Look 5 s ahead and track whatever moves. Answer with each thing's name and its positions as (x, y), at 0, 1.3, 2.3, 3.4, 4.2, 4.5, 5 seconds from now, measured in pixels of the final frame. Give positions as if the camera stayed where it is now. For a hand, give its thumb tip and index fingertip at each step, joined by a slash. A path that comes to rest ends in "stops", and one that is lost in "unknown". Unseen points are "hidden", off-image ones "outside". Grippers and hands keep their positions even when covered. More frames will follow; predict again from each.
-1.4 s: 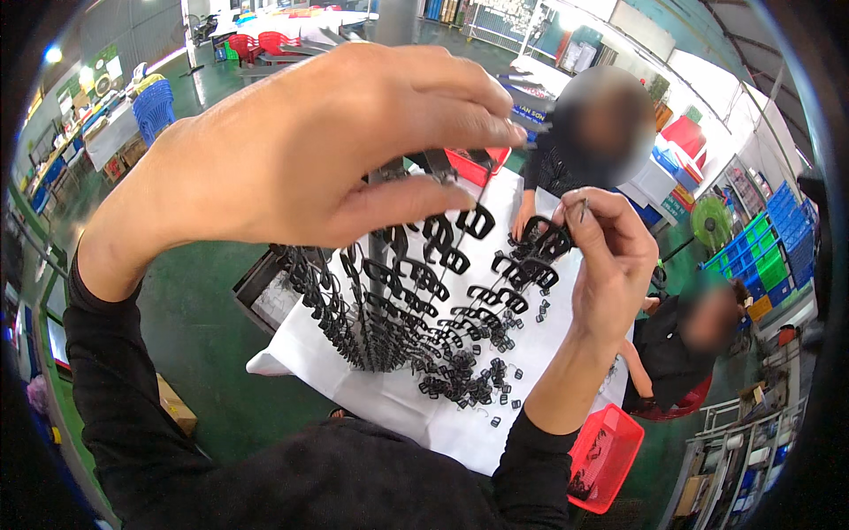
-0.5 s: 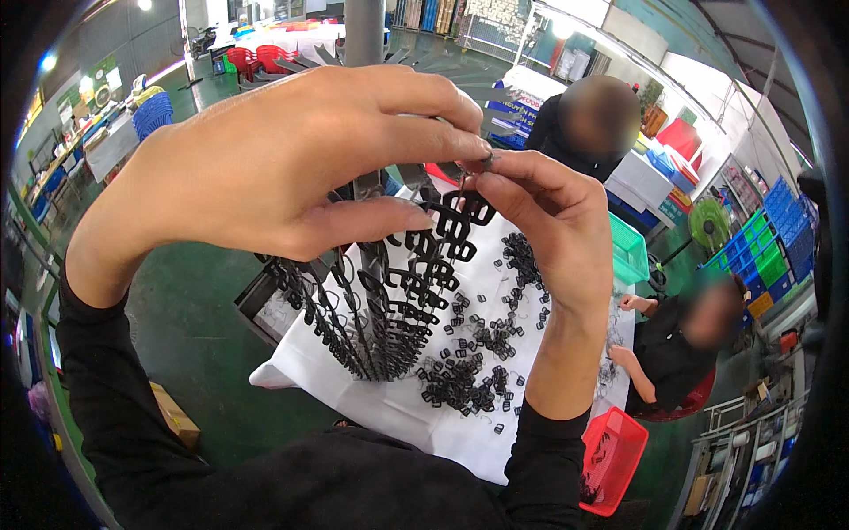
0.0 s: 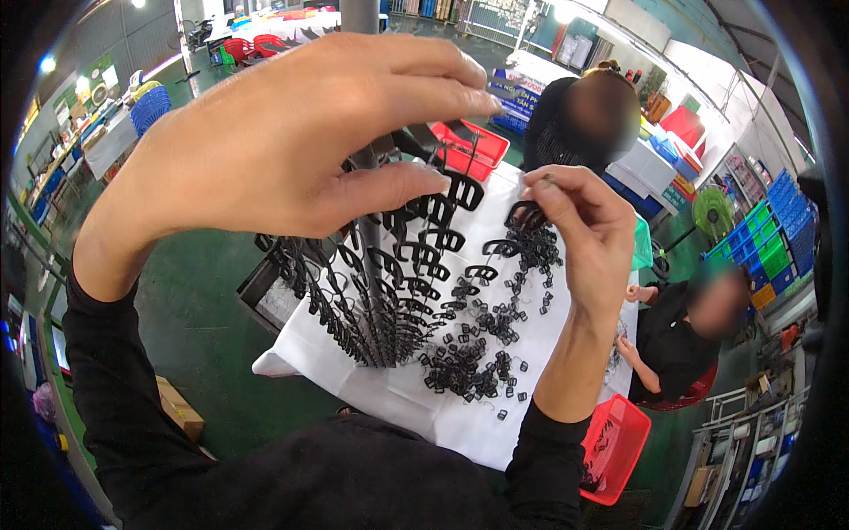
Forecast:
metal pole rack with spoked discs: (369, 238) hidden (382, 236) (395, 193) (371, 229) (372, 230) (365, 227)
string of black buckles: hidden hidden hidden hidden (455, 249) (456, 251) (489, 265)
right hand: (534, 184)/(526, 174) (562, 178)/(564, 176) (545, 186)/(537, 171) (510, 178)/(506, 161) (569, 190)/(571, 174) (502, 159)/(489, 133) (534, 167)/(523, 154)

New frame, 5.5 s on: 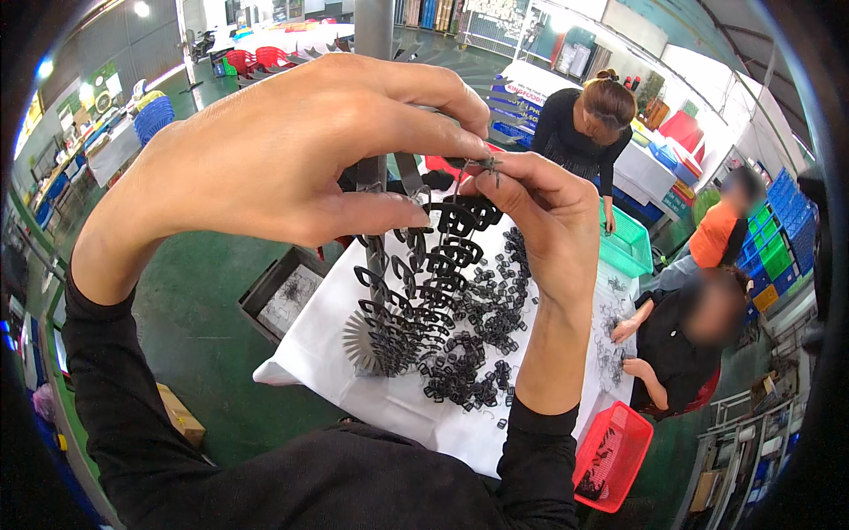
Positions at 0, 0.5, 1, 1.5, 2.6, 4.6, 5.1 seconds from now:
metal pole rack with spoked discs: (375, 241) (369, 242) (385, 224) (378, 242) (375, 254) (330, 232) (138, 200)
string of black buckles: (454, 272) (531, 240) hidden hidden hidden hidden hidden
string of black buckles: hidden (438, 265) (459, 261) (480, 271) hidden hidden hidden
string of black buckles: hidden hidden hidden (444, 266) (495, 276) hidden hidden
left hand: (382, 214)/(474, 152) (347, 180)/(471, 102) (358, 135)/(477, 127) (377, 134)/(496, 127) (357, 151)/(478, 139) unknown
right hand: (481, 180)/(473, 163) (576, 162)/(571, 157) (510, 168)/(492, 150) (531, 166)/(525, 156) (560, 196)/(552, 190) (301, 154)/(320, 133) (128, 110)/(143, 120)

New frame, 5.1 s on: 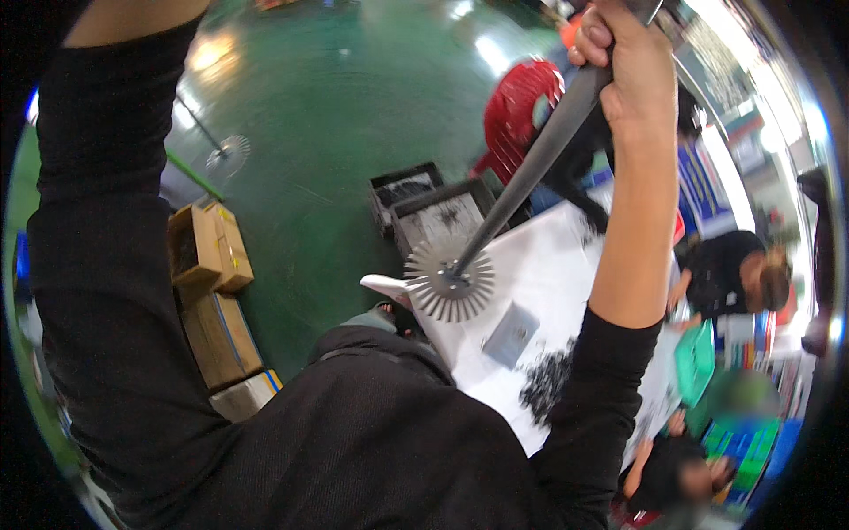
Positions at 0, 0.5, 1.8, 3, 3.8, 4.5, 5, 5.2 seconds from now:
metal pole rack with spoked discs: (550, 139) outside (174, 159) hidden hidden hidden (333, 179) (333, 179)
pile of black buckles: (547, 382) (547, 382) (547, 382) (547, 382) (627, 366) (637, 351) (613, 346) (613, 342)
right hand: outside (277, 21)/(284, 30) (256, 175)/(259, 165) (511, 422)/(527, 424) (553, 387)/(577, 397) (588, 380)/(608, 375) (573, 370)/(581, 359) (581, 415)/(591, 423)

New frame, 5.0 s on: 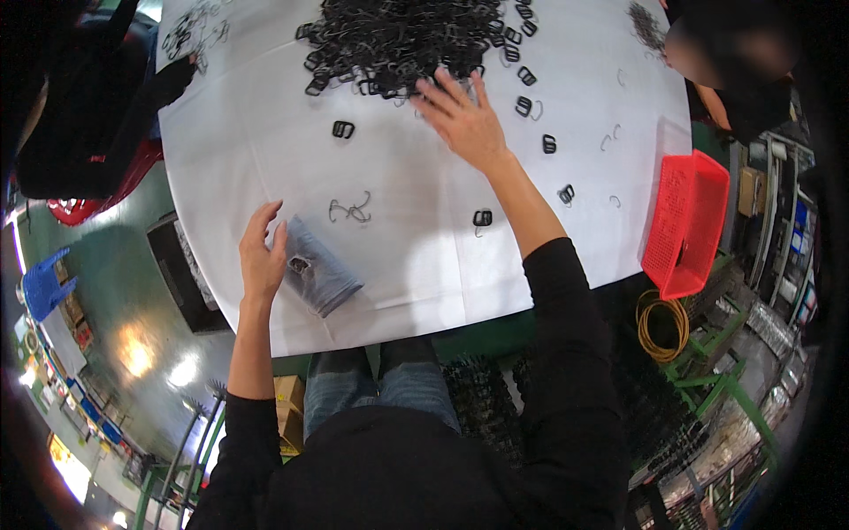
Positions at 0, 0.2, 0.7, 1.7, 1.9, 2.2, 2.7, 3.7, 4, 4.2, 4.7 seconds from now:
small bunch of wire hooks: (350, 209) (350, 209) (350, 209) (352, 206) (379, 233) (392, 242) (395, 250) (408, 249) (408, 248) (405, 250) (533, 211)
left hand: (282, 224)/(278, 201) (284, 242)/(279, 217) (315, 256)/(306, 226) (321, 266)/(268, 255) (324, 266)/(270, 253) (316, 265)/(265, 245) (381, 246)/(375, 233) (383, 242)/(375, 234) (388, 243)/(379, 236) (385, 243)/(377, 237) (492, 183)/(488, 169)
right hand: (435, 123)/(418, 104) (539, 141)/(570, 129) (501, 108)/(535, 90) (348, 221)/(332, 197) (384, 245)/(366, 223) (409, 246)/(422, 214) (412, 250)/(421, 234) (414, 254)/(426, 242) (420, 249)/(426, 241) (420, 247)/(425, 242) (518, 220)/(525, 206)

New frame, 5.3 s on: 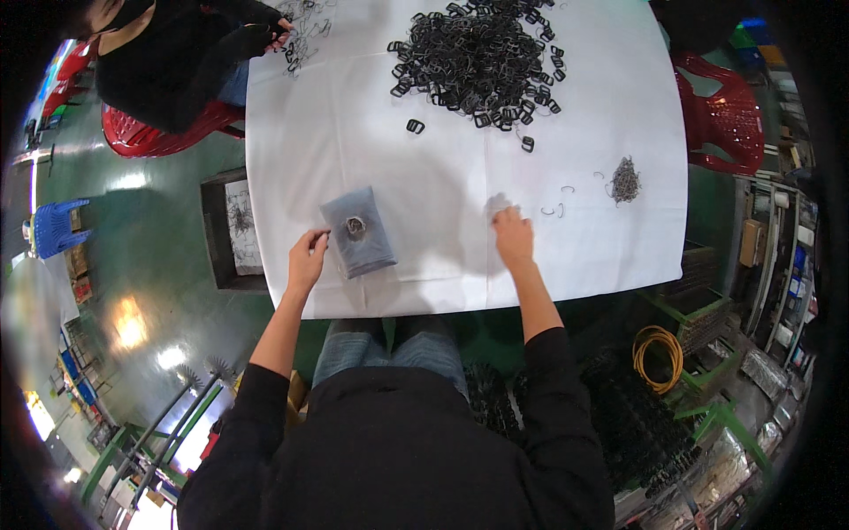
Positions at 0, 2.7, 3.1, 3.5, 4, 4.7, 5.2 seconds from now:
right hand: (494, 223)/(497, 218) (378, 343)/(386, 335) (383, 291)/(386, 282) (387, 160)/(389, 155) (363, 130)/(370, 113) (362, 150)/(365, 117) (342, 118)/(338, 91)

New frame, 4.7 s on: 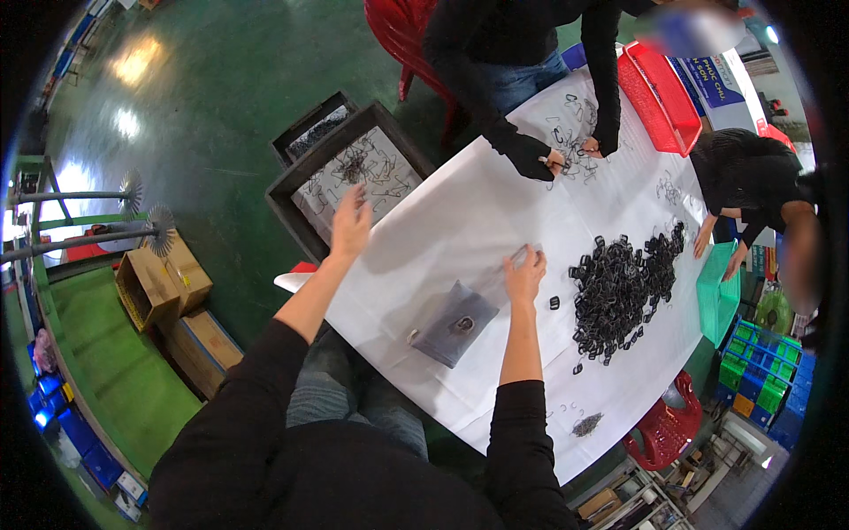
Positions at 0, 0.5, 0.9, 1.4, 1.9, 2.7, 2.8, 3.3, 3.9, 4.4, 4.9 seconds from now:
black crate full of dark hooks: (316, 132) (316, 132) (316, 132) (316, 132) (326, 140) (262, 127) (246, 125) (311, 137) (331, 145) (313, 133) hidden
left hand: (368, 206)/(360, 186) (319, 275)/(310, 252) (310, 271)/(298, 249) (256, 226)/(255, 219) (282, 151)/(283, 135) (219, 147)/(222, 142) (205, 150)/(207, 145) (271, 143)/(276, 134) (288, 147)/(292, 123) (279, 170)/(284, 151) (320, 341)/(332, 350)
right hand: (503, 260)/(530, 245) (528, 235)/(546, 214) (395, 219)/(399, 196) (392, 234)/(414, 208) (404, 244)/(426, 228) (403, 245)/(422, 228) (403, 242)/(421, 225) (411, 243)/(429, 229) (400, 237)/(419, 223) (392, 224)/(406, 207) (384, 365)/(389, 365)

